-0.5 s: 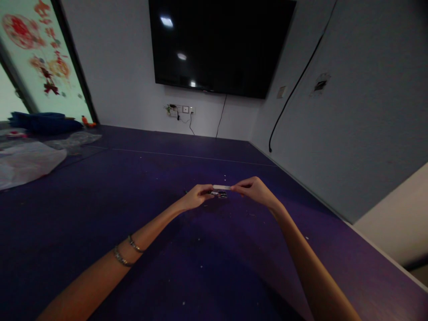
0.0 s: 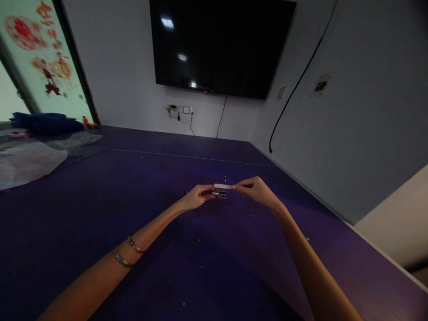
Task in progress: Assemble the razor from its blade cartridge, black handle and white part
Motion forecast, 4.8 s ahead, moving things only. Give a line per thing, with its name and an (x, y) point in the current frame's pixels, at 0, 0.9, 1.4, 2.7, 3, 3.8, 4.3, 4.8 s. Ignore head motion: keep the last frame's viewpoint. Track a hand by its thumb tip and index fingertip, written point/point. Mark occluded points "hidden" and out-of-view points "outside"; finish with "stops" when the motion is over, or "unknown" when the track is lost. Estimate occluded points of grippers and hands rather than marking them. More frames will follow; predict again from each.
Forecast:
black razor handle with grey grip: (213, 193) (201, 186) (202, 189) (204, 192) (204, 192) (209, 195) stops
long curved white razor part: (224, 186) (212, 209) stops
razor blade cartridge: hidden hidden hidden (224, 184) (222, 183) (215, 183) stops
left hand: (217, 198)/(221, 196) (207, 181)/(209, 178) (208, 184)/(210, 180) (210, 188)/(211, 185) (213, 192)/(210, 187) (216, 199)/(211, 194) (215, 198)/(214, 193) (216, 198)/(212, 202)
right hand: (233, 187)/(234, 193) (215, 200)/(218, 204) (211, 200)/(215, 203) (226, 188)/(222, 186) (227, 187)/(222, 184) (220, 186)/(214, 184) stops

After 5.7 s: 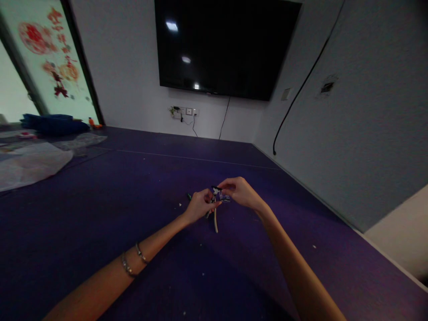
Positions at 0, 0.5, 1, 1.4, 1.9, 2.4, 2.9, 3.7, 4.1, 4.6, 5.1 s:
black razor handle with grey grip: (211, 202) (209, 199) (207, 192) (208, 197) (207, 209) stops
razor blade cartridge: (217, 188) (215, 181) (205, 175) (208, 183) (207, 196) (206, 196) (206, 196) hidden hidden hidden hidden
small dark cartridge cover: (189, 195) hidden hidden hidden (188, 192) (189, 194) (190, 191) (210, 189) (211, 191) (211, 193) (213, 194)
left hand: (220, 203)/(212, 201) (217, 196)/(209, 195) (210, 185)/(213, 188) (205, 189)/(204, 192) (190, 198)/(191, 191) (189, 199)/(191, 193) (192, 196)/(195, 189) (210, 194)/(213, 184) (208, 190)/(212, 187) (207, 192)/(209, 195) (209, 193)/(211, 195)
right hand: (223, 191)/(216, 190) (221, 186)/(216, 181) (209, 197)/(209, 201) (207, 197)/(209, 207) (207, 207)/(212, 209) (212, 201)/(214, 205) (221, 192)/(220, 195) (211, 191)/(213, 187) (214, 194)/(215, 189) (217, 193)/(215, 190) (219, 194)/(217, 194)

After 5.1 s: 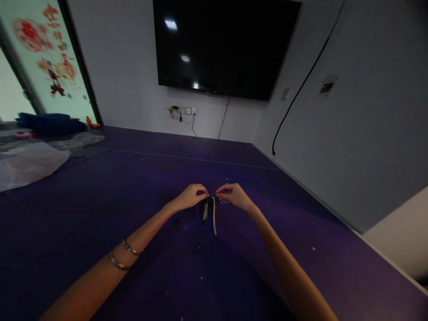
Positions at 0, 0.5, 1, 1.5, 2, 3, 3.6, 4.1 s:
black razor handle with grey grip: (205, 211) (205, 211) (205, 211) (205, 211) (205, 211) (206, 204) (205, 200) (213, 194)
razor blade cartridge: hidden hidden hidden hidden hidden (205, 197) (205, 188) (212, 183)
small dark cartridge cover: (211, 195) (223, 195) (223, 196) (223, 197) (224, 198) hidden hidden hidden
left hand: (208, 195)/(209, 196) (221, 203)/(221, 192) (221, 202)/(223, 194) (222, 202)/(223, 196) (221, 203)/(222, 198) (209, 215)/(203, 215) (207, 207)/(202, 211) (215, 203)/(209, 206)
right hand: (217, 195)/(216, 195) (230, 193)/(228, 192) (229, 197)/(226, 195) (229, 197)/(226, 196) (230, 197)/(226, 196) (226, 192)/(222, 193) (215, 192)/(215, 191) (212, 198)/(213, 197)

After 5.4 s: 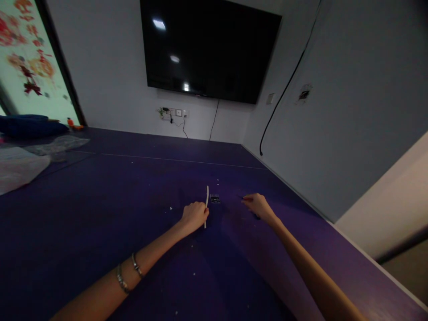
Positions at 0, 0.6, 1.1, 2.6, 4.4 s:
long curved white razor part: (207, 207) (231, 209) (268, 208) (265, 213) (265, 213)
pack of spare blade cartridges: (215, 200) (215, 200) (214, 198) (230, 206) (267, 205)
left hand: (207, 209)/(203, 213) (232, 214)/(227, 213) (212, 200)/(212, 194) (228, 211)/(230, 197) (212, 212)/(216, 202)
right hand: (243, 202)/(242, 201) (230, 203)/(229, 199) (265, 203)/(263, 205) (241, 214)/(236, 196) (272, 209)/(264, 198)

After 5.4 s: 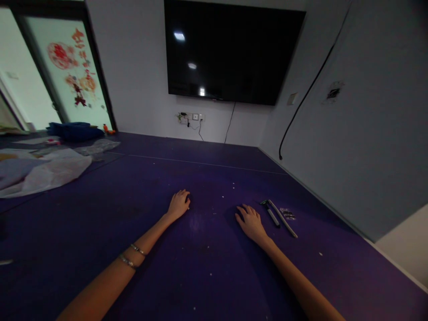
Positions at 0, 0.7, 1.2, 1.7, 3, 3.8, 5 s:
black razor handle with grey grip: (272, 216) (272, 216) (272, 216) (272, 214) (253, 204) (230, 208) (208, 206)
long curved white razor part: (282, 218) (282, 218) (282, 218) (282, 218) (282, 218) (282, 218) (277, 209)
razor blade cartridge: (263, 202) (263, 202) (263, 202) (263, 202) (244, 190) (227, 194) (208, 193)
left hand: (188, 199)/(190, 195) (186, 200)/(188, 195) (186, 200)/(188, 195) (186, 199)/(188, 194) (224, 200)/(226, 202) (231, 202)/(228, 209) (213, 204)/(206, 205)

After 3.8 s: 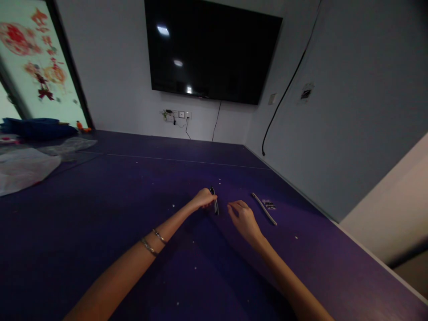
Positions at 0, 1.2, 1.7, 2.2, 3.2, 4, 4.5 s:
black razor handle with grey grip: (215, 203) (194, 203) (196, 202) stops
long curved white razor part: (264, 209) (259, 201) (263, 208) (223, 206) (210, 205) stops
razor blade cartridge: (213, 190) (195, 190) stops
left hand: (217, 197)/(214, 205) (199, 201)/(193, 202) (199, 201)/(195, 203) (202, 201)/(197, 204) (202, 199)/(197, 202) (197, 198)/(195, 201) (197, 198)/(195, 201)
right hand: (230, 207)/(225, 205) (260, 202)/(257, 198) (262, 206)/(264, 209) (221, 204)/(224, 207) (207, 201)/(212, 204) (271, 208)/(265, 206) (270, 207)/(264, 201)

